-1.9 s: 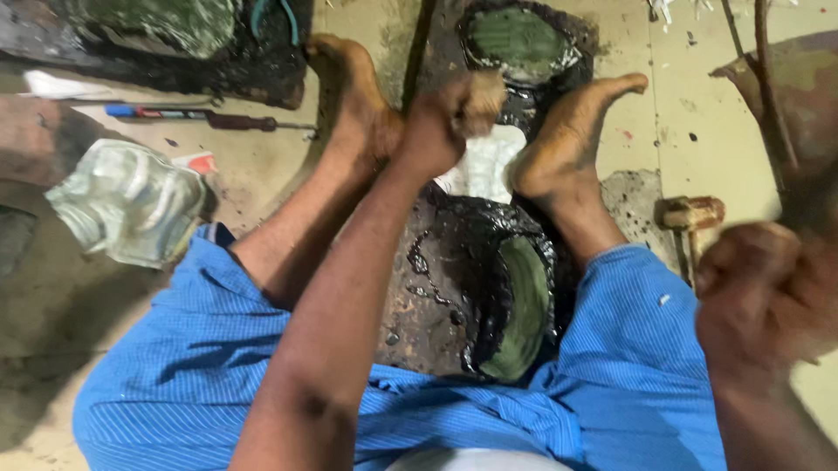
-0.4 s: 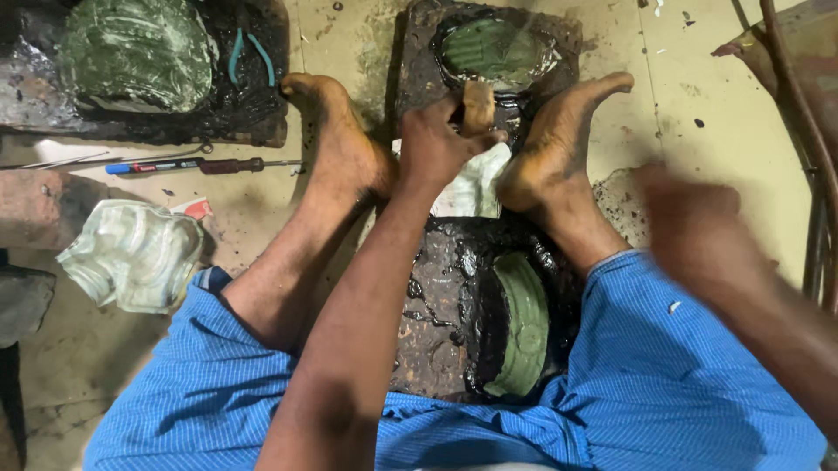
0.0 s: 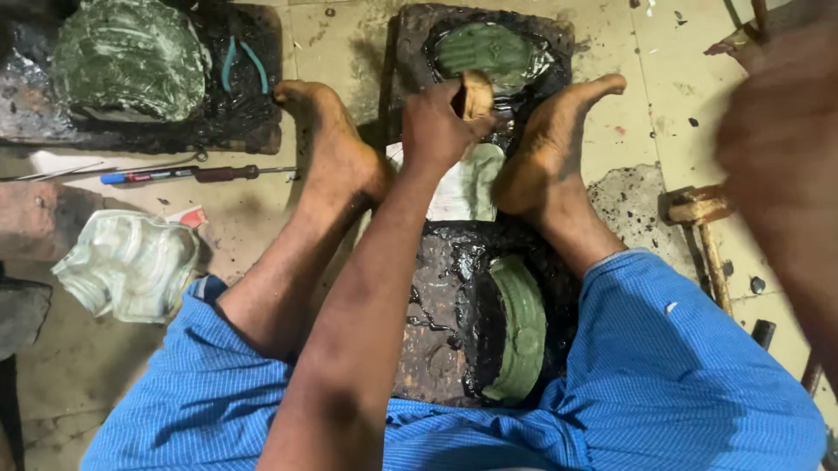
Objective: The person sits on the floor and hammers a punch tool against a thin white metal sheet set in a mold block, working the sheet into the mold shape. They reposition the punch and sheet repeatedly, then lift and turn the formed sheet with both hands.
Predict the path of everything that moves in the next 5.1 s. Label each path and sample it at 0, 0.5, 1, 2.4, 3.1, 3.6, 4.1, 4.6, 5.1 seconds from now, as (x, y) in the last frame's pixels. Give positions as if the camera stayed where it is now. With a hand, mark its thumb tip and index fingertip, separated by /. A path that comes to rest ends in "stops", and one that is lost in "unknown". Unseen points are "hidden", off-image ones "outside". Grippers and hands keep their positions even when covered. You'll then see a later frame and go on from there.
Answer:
wooden block punch: (477, 101) (485, 108) (484, 119) (483, 115) (421, 123) (431, 133) (439, 131) (449, 129) (447, 157)
left hand: (503, 122)/(466, 104) (492, 128)/(483, 103) (498, 123)/(500, 106) (490, 122)/(496, 98) (429, 143)/(411, 90) (436, 152)/(418, 110) (446, 151)/(424, 107) (450, 153)/(427, 110) (446, 176)/(436, 136)
right hand: (535, 145)/(597, 78) (539, 171)/(592, 110) (527, 159)/(569, 85) (556, 125)/(558, 95) (539, 110)/(553, 77) (536, 120)/(557, 85) (552, 115)/(592, 70) (549, 155)/(563, 120) (491, 107)/(506, 63)

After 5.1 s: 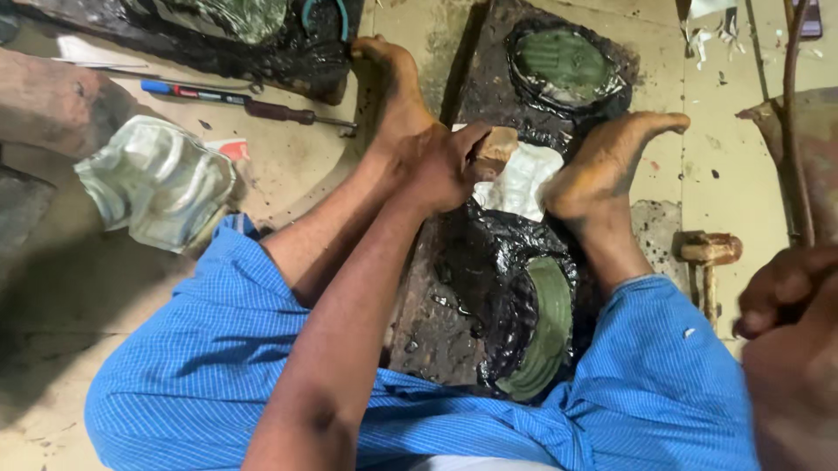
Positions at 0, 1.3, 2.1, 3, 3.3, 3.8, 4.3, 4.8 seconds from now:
metal-headed hammer: hidden (572, 199) (595, 217) (588, 186) (666, 221) (600, 188) (794, 185) (694, 196)
left hand: (486, 171)/(487, 129) (459, 165)/(469, 122) (471, 166)/(477, 126) (488, 163)/(477, 130) (480, 176)/(481, 134) (485, 171)/(479, 141) (483, 169)/(470, 139) (485, 175)/(498, 135)
right hand: (573, 111)/(598, 73) (596, 247)/(613, 228) (622, 250)/(630, 244) (623, 249)/(628, 243) (584, 175)/(587, 168) (637, 265)/(647, 269) (694, 267)/(693, 265) (624, 269)/(638, 260)

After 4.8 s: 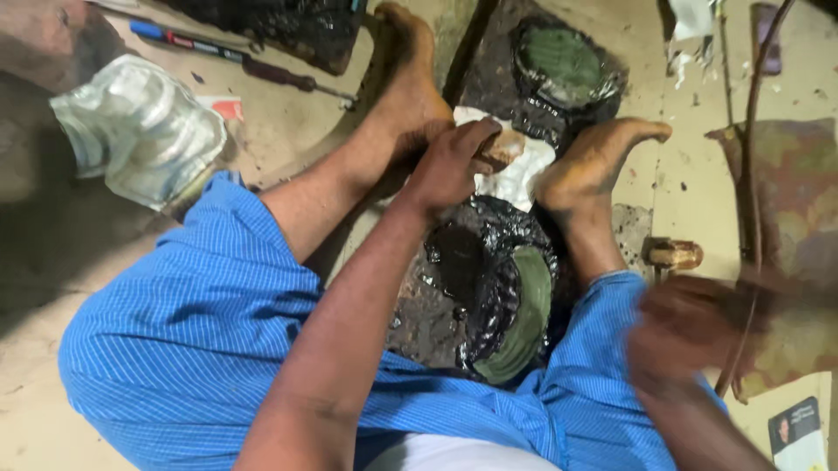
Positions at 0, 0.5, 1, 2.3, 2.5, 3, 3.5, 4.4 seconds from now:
wooden block punch: (500, 149) (499, 146) (419, 119) (499, 87) (497, 83) (511, 92) stops
metal-headed hammer: (669, 202) (595, 204) (623, 255) (577, 122) hidden hidden hidden hidden
left hand: (476, 166)/(493, 128) (464, 153)/(485, 112) (435, 120)/(400, 87) (506, 103)/(502, 55) (503, 98)/(490, 56) (515, 123)/(520, 73) (512, 116)/(522, 69) (508, 122)/(513, 74)
right hand: (602, 265)/(614, 258) (604, 261)/(621, 242) (609, 316)/(610, 295) (608, 166)/(622, 142) (583, 119)/(610, 94) (583, 129)/(608, 106) (589, 149)/(607, 125) (577, 144)/(600, 130)

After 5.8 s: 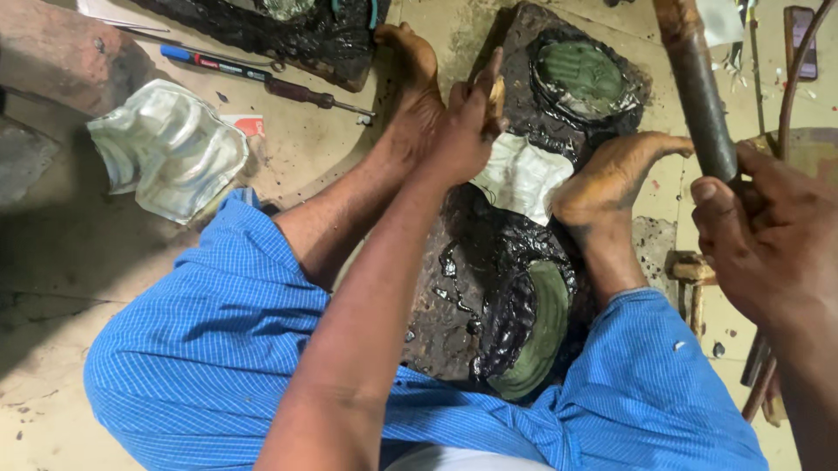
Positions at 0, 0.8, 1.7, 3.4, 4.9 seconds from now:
wooden block punch: (495, 105) (470, 119) (491, 111) (477, 84) (534, 115)
metal-headed hammer: (700, 98) (614, 128) (572, 142) hidden hidden
left hand: (498, 130)/(496, 56) (497, 144)/(467, 86) (502, 131)/(482, 89) (504, 111)/(489, 90) (540, 142)/(562, 109)
right hand: (699, 183)/(711, 164) (616, 175)/(634, 157) (608, 185)/(622, 163) (659, 138)/(688, 114) (618, 176)/(644, 148)

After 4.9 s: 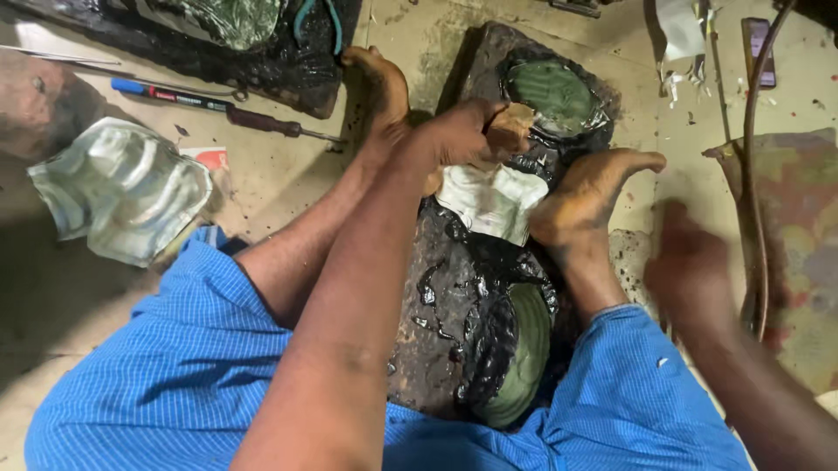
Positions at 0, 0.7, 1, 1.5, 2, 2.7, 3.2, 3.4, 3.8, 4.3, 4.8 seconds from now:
wooden block punch: (508, 132) (452, 125) (378, 209) (299, 286) (316, 283) (339, 278) stops
metal-headed hammer: hidden (709, 266) (601, 322) (413, 375) (404, 391) (484, 338) hidden hidden hidden (470, 345) (463, 355)
left hand: (514, 160)/(535, 127) (470, 140)/(463, 100) (403, 219)/(393, 180) (313, 296)/(309, 261) (293, 260)/(301, 218) outside (388, 410)/(387, 364) (396, 416)/(391, 368) (253, 236)/(230, 195) (218, 253)/(194, 242) (104, 367)/(75, 370)
right hand: (593, 192)/(617, 164) (664, 330)/(676, 317) (606, 387)/(610, 367) (470, 451)/(460, 412) (722, 450)/(727, 417) (486, 370)/(489, 329) (508, 352)/(507, 317) (512, 360)/(509, 327) (514, 363)/(507, 332) (501, 394)/(484, 363) (484, 419)/(482, 366)

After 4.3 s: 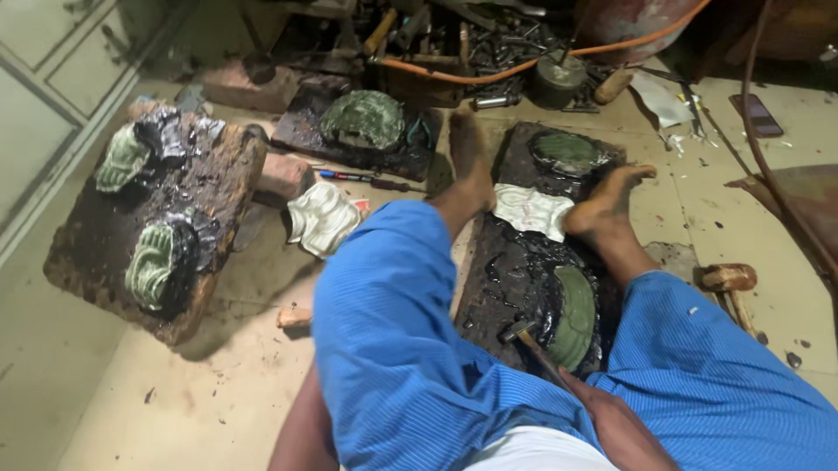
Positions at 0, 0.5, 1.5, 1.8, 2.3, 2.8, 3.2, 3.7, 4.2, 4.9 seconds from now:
metal-headed hammer: (546, 362) (539, 366) (654, 289) (603, 177) hidden hidden hidden (611, 190) (630, 182) (663, 168)
slim metal punch: hidden hidden (503, 191) (503, 193) (508, 199) (510, 195) (520, 196) (531, 193) (542, 198) (530, 177)
left hand: (352, 281)/(338, 276) (280, 347)/(266, 345) (502, 188)/(512, 169) (506, 196)/(510, 173) (498, 203)/(499, 171) (502, 199)/(503, 165) (514, 200)/(510, 167) (528, 199)/(529, 156) (544, 195)/(539, 170) (530, 183)/(537, 157)
right hand: (578, 394)/(560, 372) (562, 410)/(554, 364) (666, 343)/(673, 317) (634, 232)/(642, 211) (587, 202)/(596, 188) (642, 253)/(646, 250) (644, 241)/(639, 225) (626, 232)/(626, 216) (671, 252)/(670, 236) (676, 234)/(684, 218)

